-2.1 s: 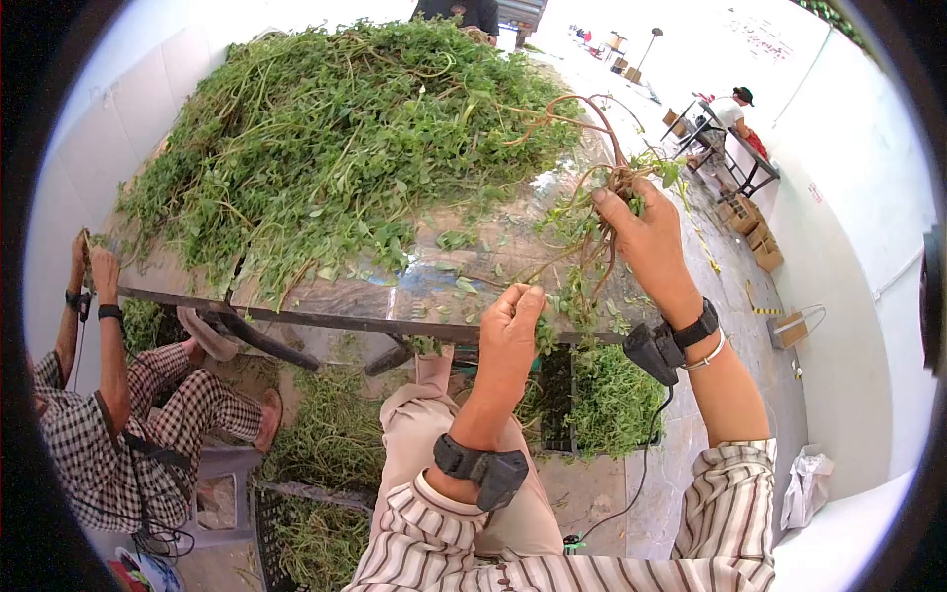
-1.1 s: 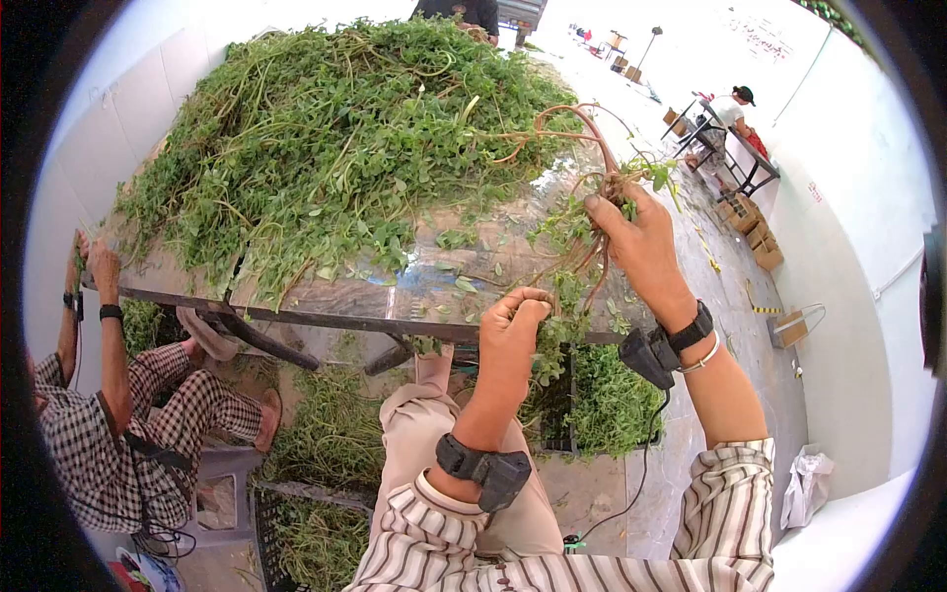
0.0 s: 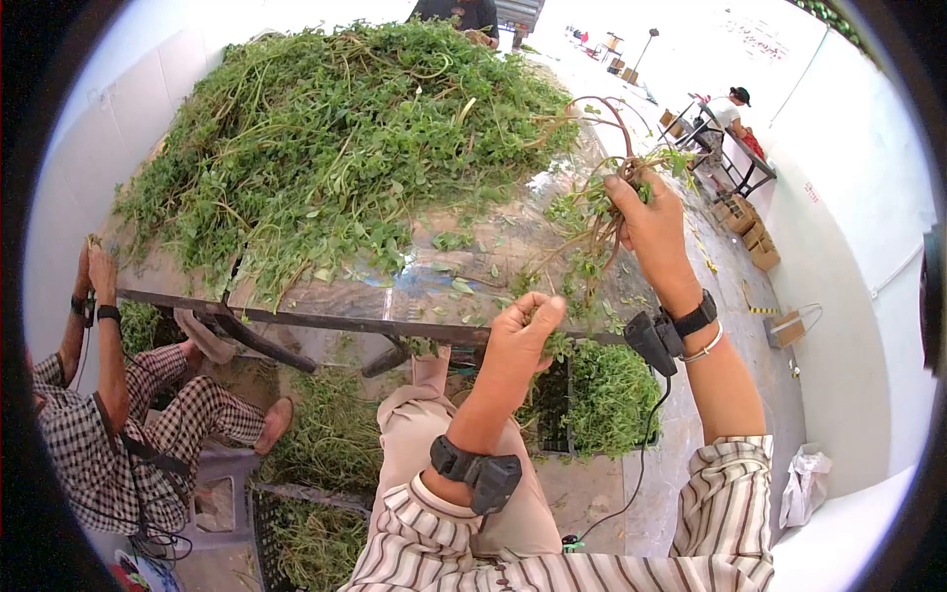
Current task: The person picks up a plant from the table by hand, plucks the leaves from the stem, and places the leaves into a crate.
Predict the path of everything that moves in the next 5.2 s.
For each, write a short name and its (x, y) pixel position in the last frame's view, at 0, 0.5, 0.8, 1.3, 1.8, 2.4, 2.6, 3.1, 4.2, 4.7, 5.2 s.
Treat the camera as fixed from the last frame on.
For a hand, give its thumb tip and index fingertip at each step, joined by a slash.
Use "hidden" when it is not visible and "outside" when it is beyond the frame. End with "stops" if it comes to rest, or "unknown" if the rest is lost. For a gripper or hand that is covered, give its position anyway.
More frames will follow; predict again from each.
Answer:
leafy plant with reddish stems: (610, 200) (589, 197) (590, 194) (614, 189) (631, 198) (600, 201) (601, 200) (627, 194) (603, 205) (616, 204) (716, 280)
handful of plucked green leaves: (553, 345) (559, 351) (554, 346) (556, 348) (548, 352) (538, 355) (537, 351) (558, 350) (562, 356) (550, 351) (525, 328)
left hand: (561, 302)/(554, 316) (577, 311)/(559, 313) (560, 310)/(565, 309) (546, 315)/(564, 313) (556, 303)/(556, 285) (555, 310)/(550, 304) (542, 302)/(548, 302) (543, 301)/(558, 312) (577, 314)/(576, 308) (552, 312)/(559, 311) (507, 288)/(522, 294)
right hand: (613, 182)/(617, 185) (587, 190)/(594, 190) (590, 184)/(596, 185) (623, 169)/(623, 171) (647, 172)/(643, 185) (600, 176)/(597, 184) (605, 174)/(601, 183) (645, 158)/(638, 169) (611, 181)/(606, 189) (630, 178)/(624, 189) (733, 275)/(728, 275)

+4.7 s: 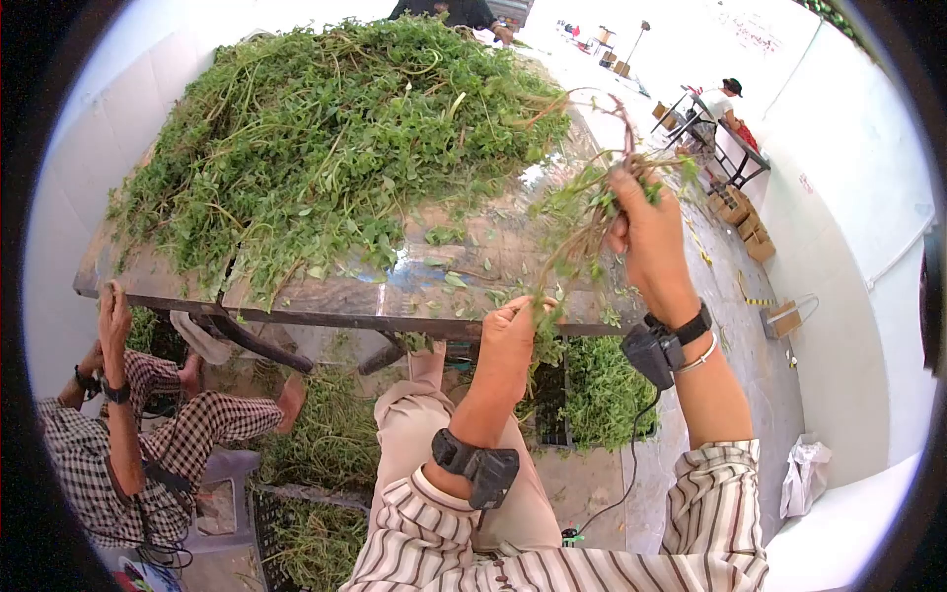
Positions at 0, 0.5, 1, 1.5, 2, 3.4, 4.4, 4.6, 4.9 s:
leafy plant with reddish stems: (607, 195) (708, 269) hidden hidden hidden hidden (632, 386) stops
handful of plucked green leaves: (543, 343) (517, 321) (506, 314) (496, 312) (418, 338) (252, 523) (294, 460) (319, 451) (295, 462)
left hand: (544, 304)/(551, 303) (499, 281)/(514, 286) (482, 278)/(498, 281) (472, 278)/(488, 282) (379, 306)/(393, 312) (225, 517)/(233, 513) (269, 427)/(284, 427) (292, 416)/(306, 421) (265, 427)/(278, 429)
right hand: (619, 169)/(614, 180) (726, 265)/(721, 265) (696, 342)/(694, 357) (638, 302)/(643, 321) (641, 296)/(642, 315) (639, 295)/(638, 297) (618, 445)/(613, 453) (628, 436)/(624, 436) (619, 422)/(617, 421)

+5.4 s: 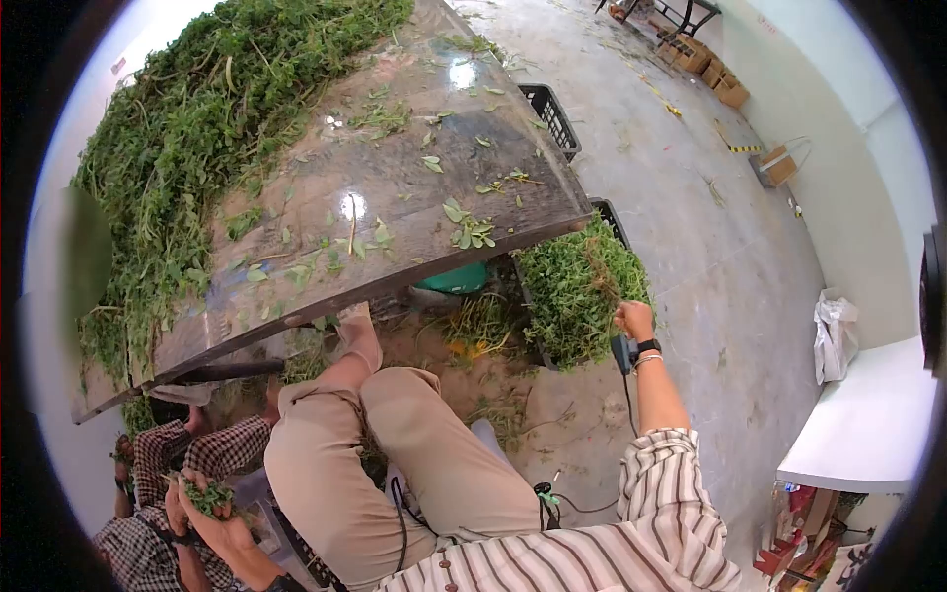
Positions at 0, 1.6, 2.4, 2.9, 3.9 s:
leafy plant with reddish stems: (602, 274) (149, 531) (147, 513) stops
handful of plucked green leaves: (209, 497) outside outside outside hidden
left hand: (177, 479)/(185, 475) (242, 578)/(254, 576) (220, 575)/(226, 570) (222, 579)/(226, 571) (245, 546)/(250, 539)
right hand: (618, 306)/(618, 309) (133, 572)/(124, 550) (122, 547)/(113, 521) (124, 549)/(118, 526) (129, 527)/(122, 505)

